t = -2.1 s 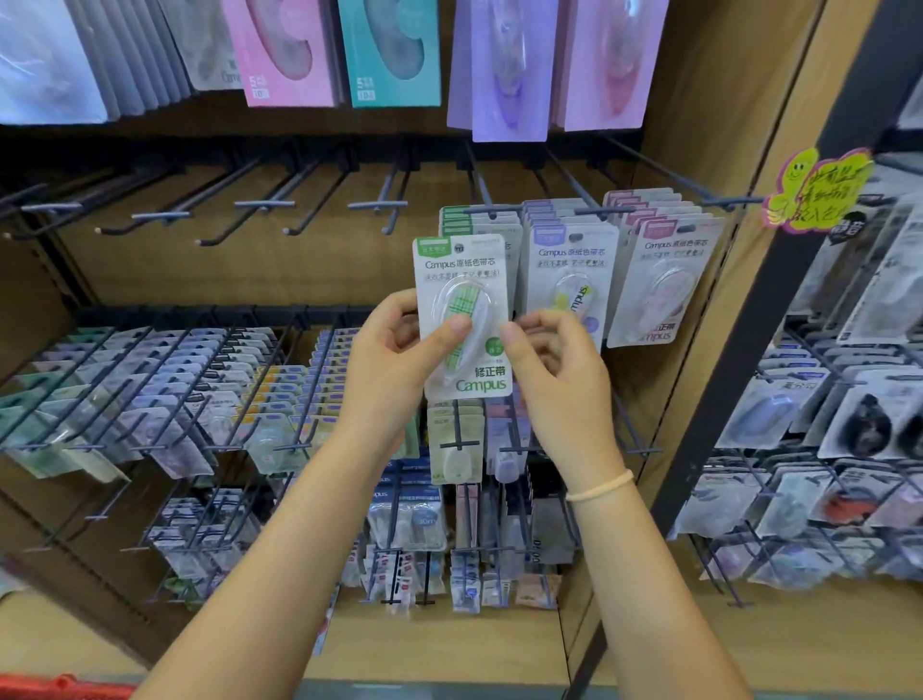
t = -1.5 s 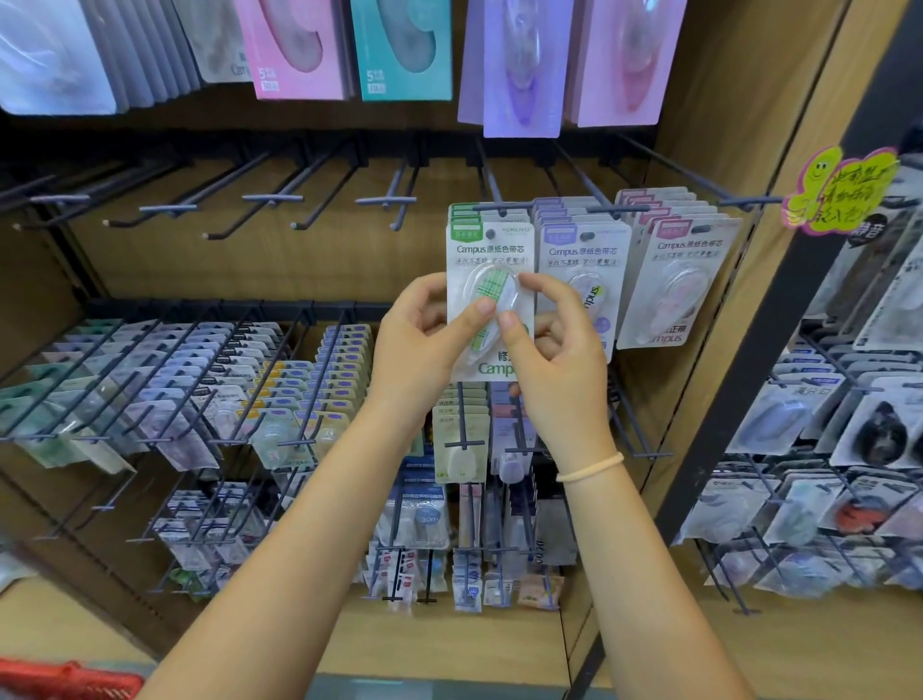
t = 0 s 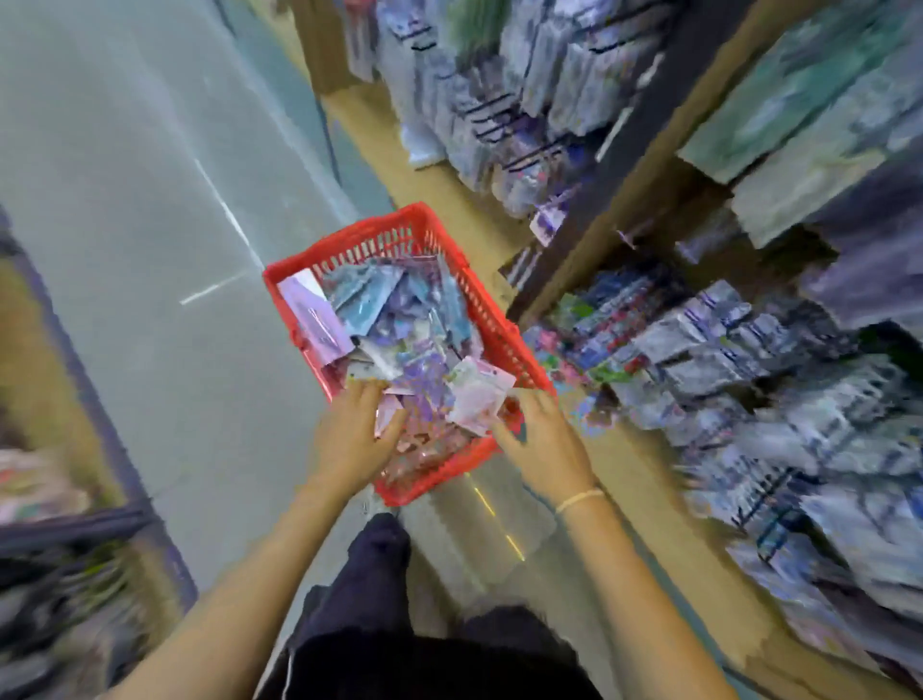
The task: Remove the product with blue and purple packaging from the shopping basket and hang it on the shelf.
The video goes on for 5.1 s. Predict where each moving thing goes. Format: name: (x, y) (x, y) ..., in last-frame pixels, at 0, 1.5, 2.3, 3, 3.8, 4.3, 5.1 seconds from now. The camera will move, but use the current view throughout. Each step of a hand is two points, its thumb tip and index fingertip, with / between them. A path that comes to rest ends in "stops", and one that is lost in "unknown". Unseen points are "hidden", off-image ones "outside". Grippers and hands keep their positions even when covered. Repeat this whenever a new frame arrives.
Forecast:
purple and blue correction tape pack: (427, 378) (382, 331) (407, 357) (290, 344) (268, 330) (256, 326) (254, 331)
purple and blue correction tape pack: hidden hidden (369, 343) (307, 399) hidden hidden hidden
long pink correction tape pack: (316, 316) (316, 316) (316, 316) (316, 316) (321, 331) (299, 341) (301, 345)
long blue correction tape pack: (371, 299) (371, 299) (371, 299) (371, 299) (371, 299) (369, 299) (342, 299)
left hand: (401, 408)/(385, 391) (349, 365)/(304, 336) (361, 349)/(339, 343) (311, 341)/(304, 346) (300, 327)/(293, 327) (308, 329)/(290, 330) (305, 335)/(277, 337)
right hand: (487, 420)/(499, 402) (364, 339)/(402, 327) (407, 367)/(407, 362) (324, 324)/(311, 317) (325, 314)/(329, 324) (369, 309)/(384, 306) (361, 316)/(358, 320)

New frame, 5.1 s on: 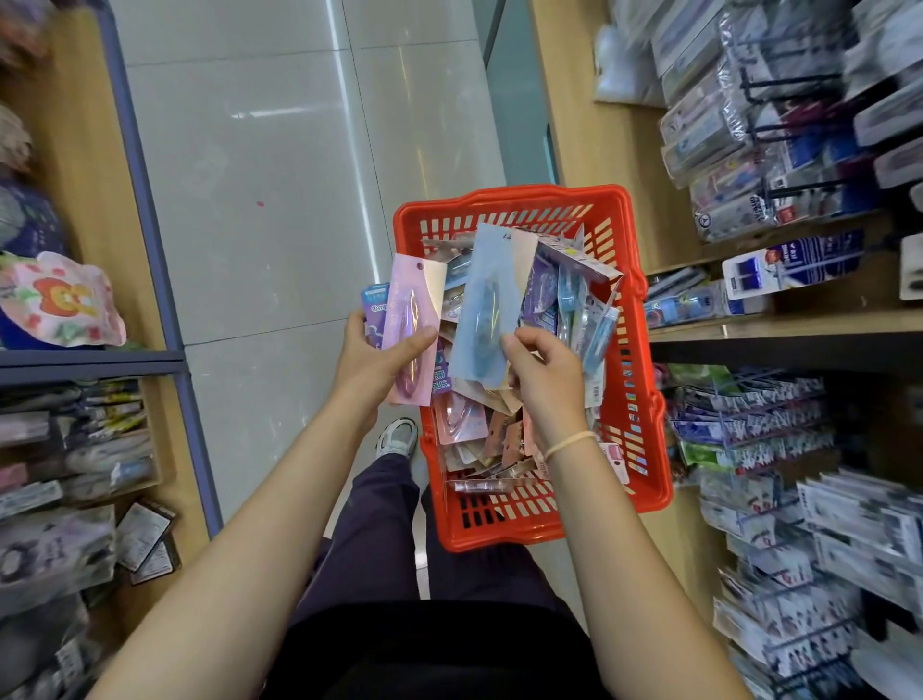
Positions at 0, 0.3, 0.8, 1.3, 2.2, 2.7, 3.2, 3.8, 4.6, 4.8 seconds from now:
long pink correction tape pack: (412, 329) (379, 317) (361, 299) (354, 305) (388, 277) hidden hidden hidden hidden hidden
long blue correction tape pack: (490, 306) (422, 301) (403, 292) (397, 294) (450, 281) hidden hidden hidden hidden hidden
long blue correction tape pack: (490, 264) (490, 264) (490, 264) (475, 265) (581, 306) hidden hidden hidden hidden hidden
left hand: (428, 331)/(389, 310) (434, 318)/(388, 295) (416, 305)/(382, 280) (411, 316)/(380, 289) (475, 314)/(429, 250) unknown
right hand: (504, 337)/(501, 344) (443, 325)/(448, 334) (431, 314)/(433, 324) (473, 273)/(469, 285) (597, 317)/(611, 316) unknown

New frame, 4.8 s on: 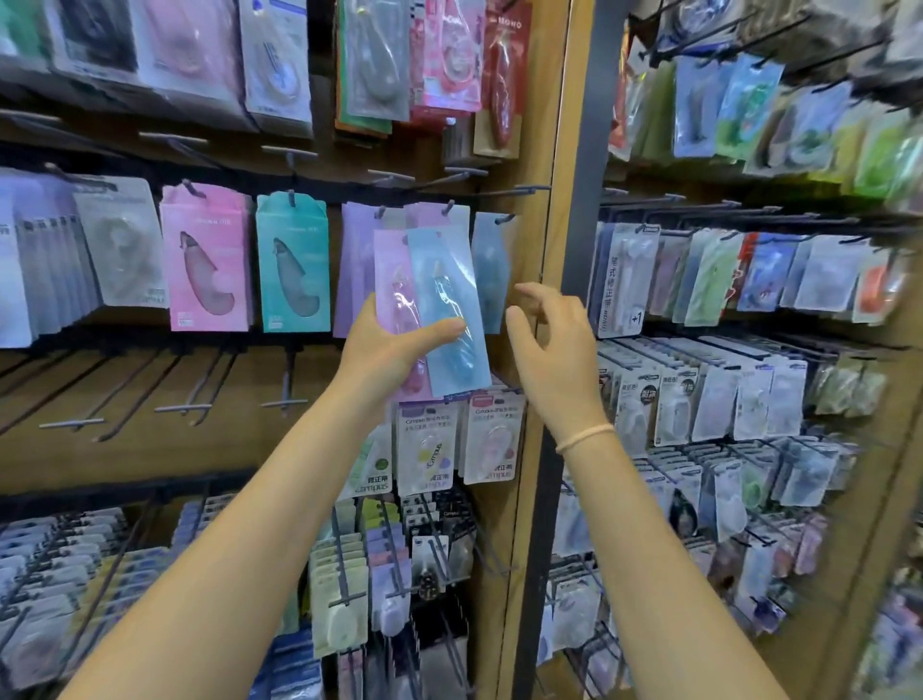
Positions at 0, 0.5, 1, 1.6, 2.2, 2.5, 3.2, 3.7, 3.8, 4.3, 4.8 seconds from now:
purple and blue correction tape pack: hidden hidden (473, 346) (466, 346) (450, 332) (419, 402) (389, 357) (380, 348) (375, 349) (389, 366) (391, 491)
purple and blue correction tape pack: hidden hidden hidden hidden hidden hidden (386, 420) (376, 415) (371, 415) (343, 358) (300, 505)
long pink correction tape pack: (399, 307) (436, 317) (429, 329) (417, 328) (406, 344) (396, 340) (462, 267) (449, 272) (442, 274) stops
long blue correction tape pack: (448, 307) (480, 305) (508, 272) (496, 277) stops
left hand: (469, 322)/(429, 296) (471, 299)/(450, 299) (459, 305)/(433, 309) (437, 308)/(423, 310) (425, 334)/(408, 321) (419, 345)/(395, 323) (393, 343)/(367, 319) (382, 335)/(355, 310) (378, 334)/(351, 311) (396, 363)/(382, 352) (309, 515)/(306, 495)
right hand: (510, 312)/(516, 284) (487, 336)/(504, 285) (510, 291)/(530, 256) (501, 290)/(521, 260) (425, 394)/(433, 337) (425, 378)/(429, 339) (457, 301)/(484, 266) (444, 301)/(470, 268) (438, 305)/(463, 268) (398, 385)/(418, 344) (384, 519)/(399, 497)

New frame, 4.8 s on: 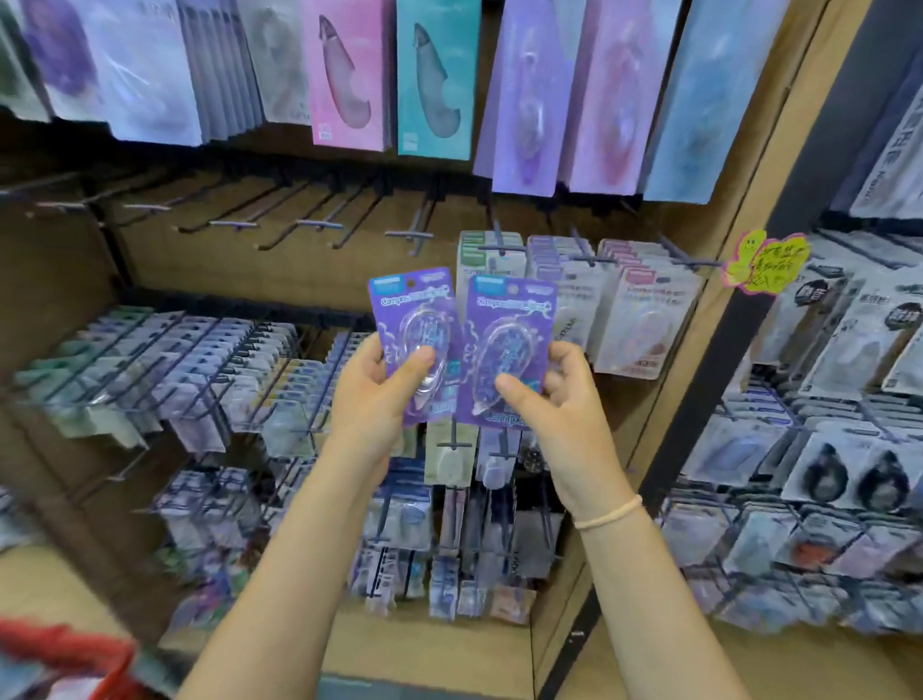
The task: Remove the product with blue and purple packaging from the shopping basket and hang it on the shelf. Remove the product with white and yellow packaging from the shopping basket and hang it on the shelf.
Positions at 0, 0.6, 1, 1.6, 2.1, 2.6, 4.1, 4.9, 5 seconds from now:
purple and blue correction tape pack: (508, 351) (418, 306) (413, 305) (417, 305) hidden hidden hidden hidden hidden
purple and blue correction tape pack: (417, 343) (325, 347) (330, 334) (340, 335) (394, 314) (405, 310) hidden hidden hidden
left hand: (423, 354)/(423, 336) (327, 357)/(328, 346) (332, 342)/(335, 331) (338, 341)/(342, 327) (378, 315)/(388, 306) (393, 308)/(400, 296) outside outside outside
right hand: (496, 377)/(516, 359) (420, 315)/(437, 303) (415, 314)/(432, 304) (416, 313)/(430, 320) (401, 333)/(434, 301) (410, 325)/(422, 283) outside/(67, 685) outside outside

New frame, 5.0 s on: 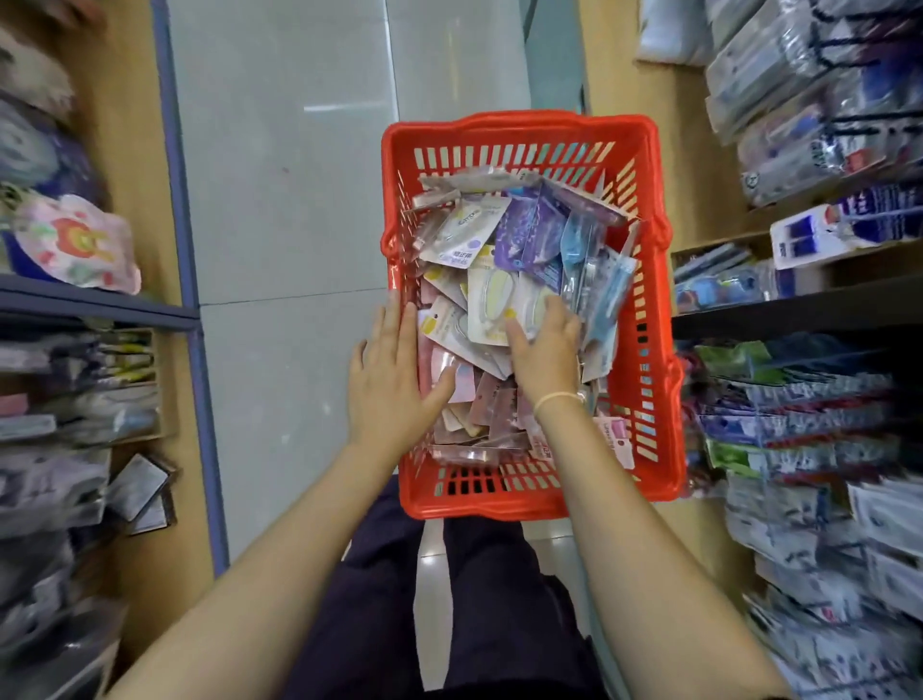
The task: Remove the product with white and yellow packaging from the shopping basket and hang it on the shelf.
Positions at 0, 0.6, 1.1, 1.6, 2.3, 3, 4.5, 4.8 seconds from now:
white and yellow correction tape pack: (495, 300) (498, 308) (503, 314) (480, 313) (530, 328) (527, 320) (392, 259) (435, 291)
white and yellow correction tape pack: (459, 335) (459, 335) (459, 335) (459, 335) (500, 289) (519, 261) (294, 136) (360, 183)
white and lavender correction tape pack: hidden hidden hidden hidden hidden hidden (515, 281) (591, 304)
white and lavender correction tape pack: (466, 231) (466, 231) (466, 231) (466, 231) (466, 231) (466, 231) (469, 253) (540, 258)
left hand: (447, 365)/(405, 309) (443, 361)/(406, 306) (431, 358)/(405, 309) (431, 357)/(407, 308) (477, 302)/(457, 282) (494, 323)/(484, 296) (388, 244)/(361, 226) (446, 270)/(411, 256)
right hand: (507, 320)/(544, 298) (487, 357)/(524, 313) (476, 308)/(534, 288) (467, 297)/(487, 301) (533, 316)/(524, 312) (536, 287)/(517, 285) (505, 280)/(538, 266) (578, 310)/(599, 283)

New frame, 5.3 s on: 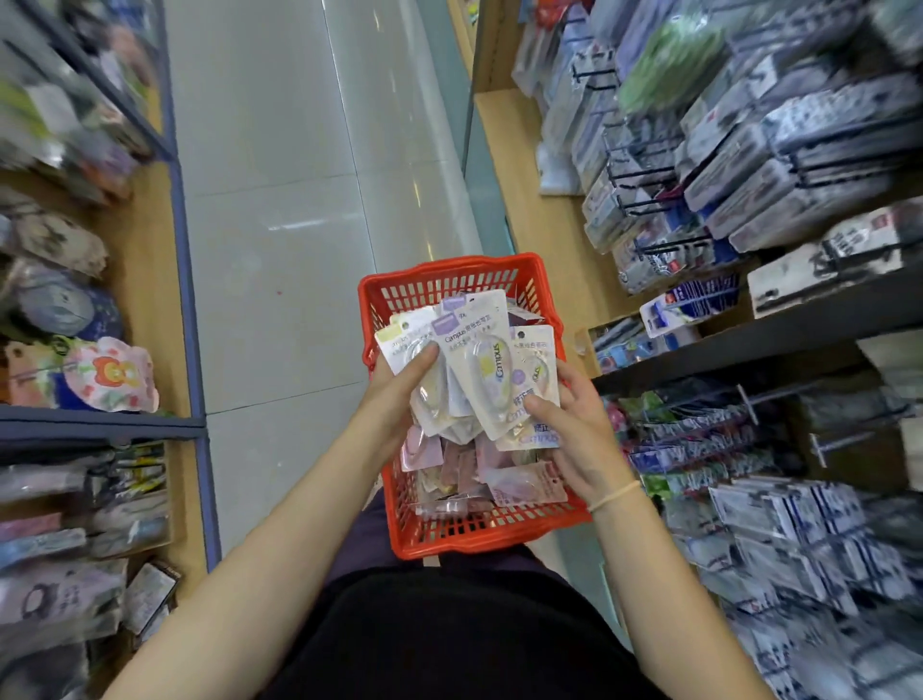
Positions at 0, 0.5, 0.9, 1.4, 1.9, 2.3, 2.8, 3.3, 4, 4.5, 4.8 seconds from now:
white and yellow correction tape pack: (417, 368) (443, 325) (455, 350) (402, 442) outside outside hidden hidden hidden hidden hidden
white and lavender correction tape pack: (534, 387) (601, 399) (648, 438) outside hidden hidden hidden hidden hidden hidden hidden
white and lavender correction tape pack: (486, 371) (511, 350) (534, 377) (517, 489) outside outside hidden hidden hidden hidden hidden
white and lavender correction tape pack: (473, 309) (532, 269) (556, 298) (546, 395) outside outside hidden hidden hidden hidden hidden
left hand: (446, 344)/(433, 325) (505, 341)/(475, 303) (529, 368)/(481, 321) (416, 421)/(422, 381) outside outside unknown
right hand: (521, 404)/(536, 366) (549, 398)/(559, 345) (556, 393)/(555, 339) (492, 502)/(513, 437) outside unknown

